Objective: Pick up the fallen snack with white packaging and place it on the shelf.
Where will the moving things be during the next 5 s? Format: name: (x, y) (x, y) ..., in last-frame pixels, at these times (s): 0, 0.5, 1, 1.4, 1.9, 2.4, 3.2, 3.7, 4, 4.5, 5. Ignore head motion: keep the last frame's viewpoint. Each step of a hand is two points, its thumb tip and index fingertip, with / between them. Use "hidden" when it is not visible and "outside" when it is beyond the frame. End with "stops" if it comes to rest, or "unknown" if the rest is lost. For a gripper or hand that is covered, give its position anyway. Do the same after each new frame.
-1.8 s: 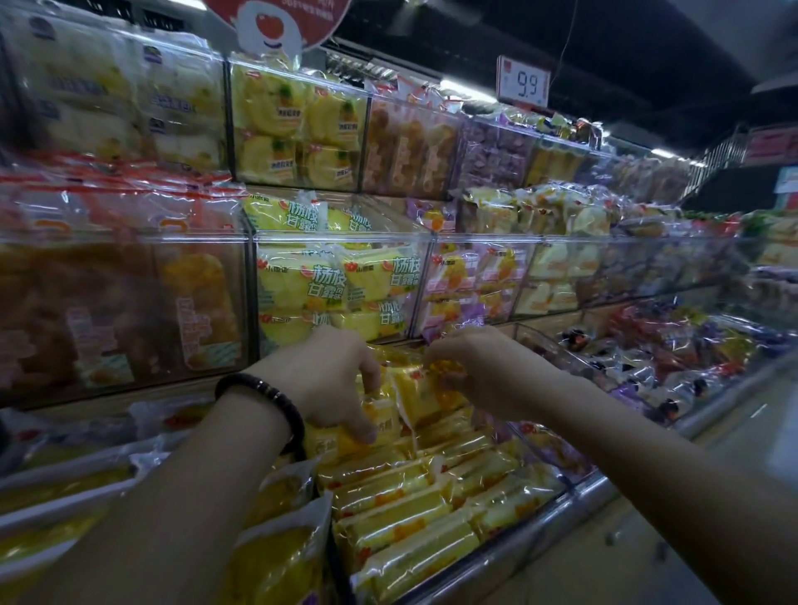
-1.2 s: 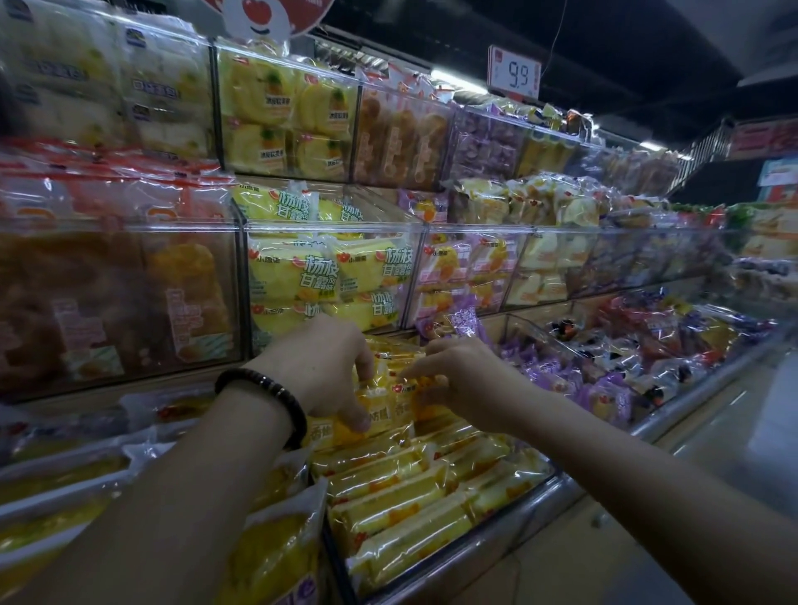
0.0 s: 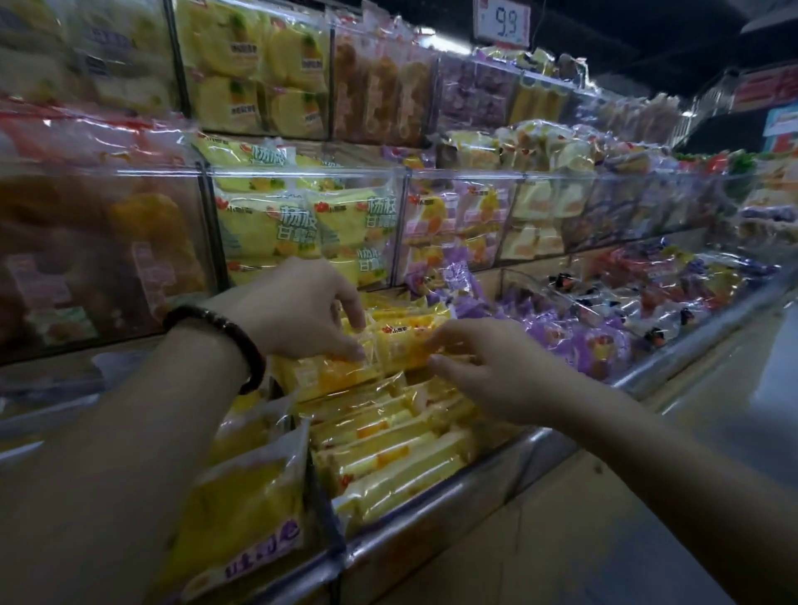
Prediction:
left hand: (370, 352)/(364, 327) (352, 250)/(348, 248) (530, 195)/(483, 225) (636, 191)/(580, 230) (531, 255)/(513, 259) (477, 303)/(474, 289) (467, 299)/(469, 302) (463, 308)/(463, 305) (466, 298)/(467, 296) (477, 320)/(475, 324) (477, 318)/(478, 320)
right hand: (431, 359)/(422, 348) (447, 310)/(439, 295) (568, 186)/(539, 212) (687, 172)/(642, 196) (579, 261)/(561, 269) (526, 297)/(506, 302) (516, 315)/(511, 315) (507, 299)/(495, 309) (513, 289)/(496, 291) (549, 311)/(531, 309) (527, 298)/(514, 295)

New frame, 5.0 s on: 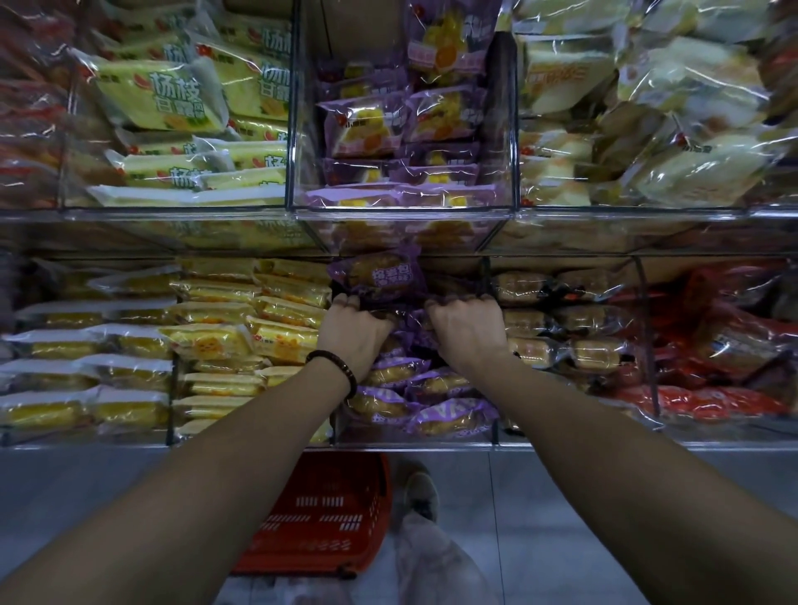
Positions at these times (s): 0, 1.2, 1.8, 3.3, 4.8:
left hand: (369, 332)/(388, 321) (380, 378)/(394, 353) (360, 369)/(384, 359) (372, 404)/(388, 384) (317, 391)/(319, 375)
right hand: (441, 332)/(437, 319) (452, 393)/(443, 372) (463, 356)/(453, 352) (450, 399)/(446, 376) (386, 281)/(399, 259)

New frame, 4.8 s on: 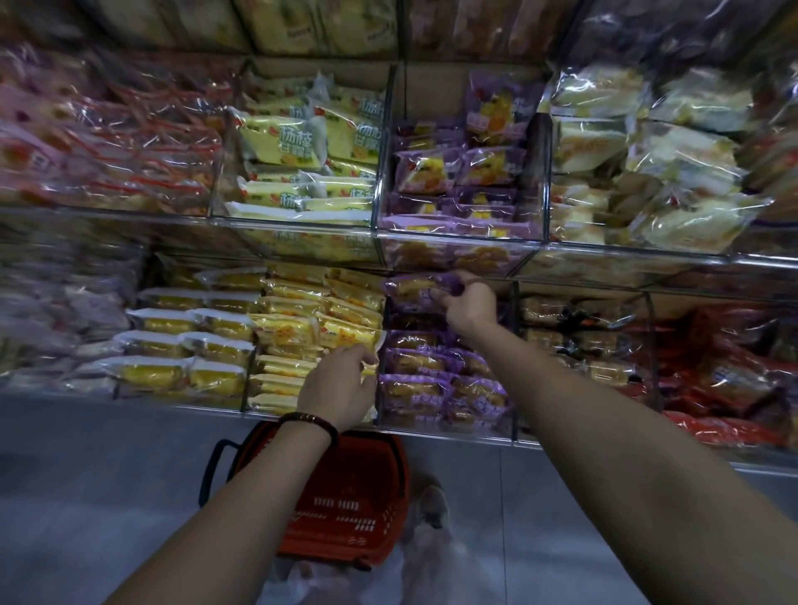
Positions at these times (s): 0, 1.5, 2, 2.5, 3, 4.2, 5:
purple snack packet: (421, 291) (408, 408) (420, 410) hidden hidden hidden hidden
left hand: (375, 372)/(376, 360) (394, 398)/(400, 396) (399, 398)/(396, 384) (449, 382)/(434, 338) (448, 387)/(434, 339) (447, 389)/(437, 340) (252, 490)/(251, 494)
right hand: (434, 292)/(444, 276) (425, 414)/(420, 405) (447, 412)/(451, 391) (465, 390)/(473, 341) (466, 427)/(474, 416) (460, 415)/(480, 423) (270, 489)/(283, 481)

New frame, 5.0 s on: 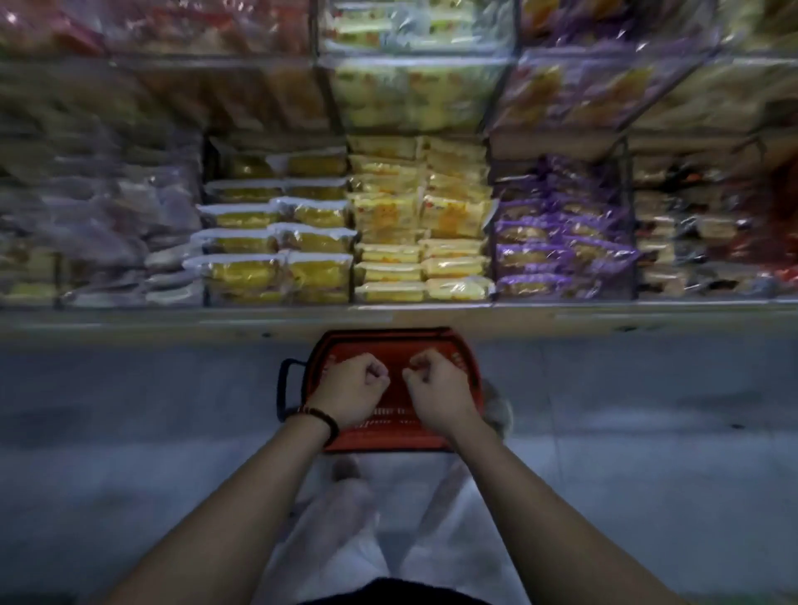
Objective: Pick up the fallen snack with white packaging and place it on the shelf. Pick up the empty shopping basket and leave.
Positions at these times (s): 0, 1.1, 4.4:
red shopping basket: (393, 389) (402, 397) outside
left hand: (386, 376)/(385, 380) (346, 388)/(326, 369) outside
right hand: (406, 372)/(412, 366) (346, 463)/(377, 437) outside

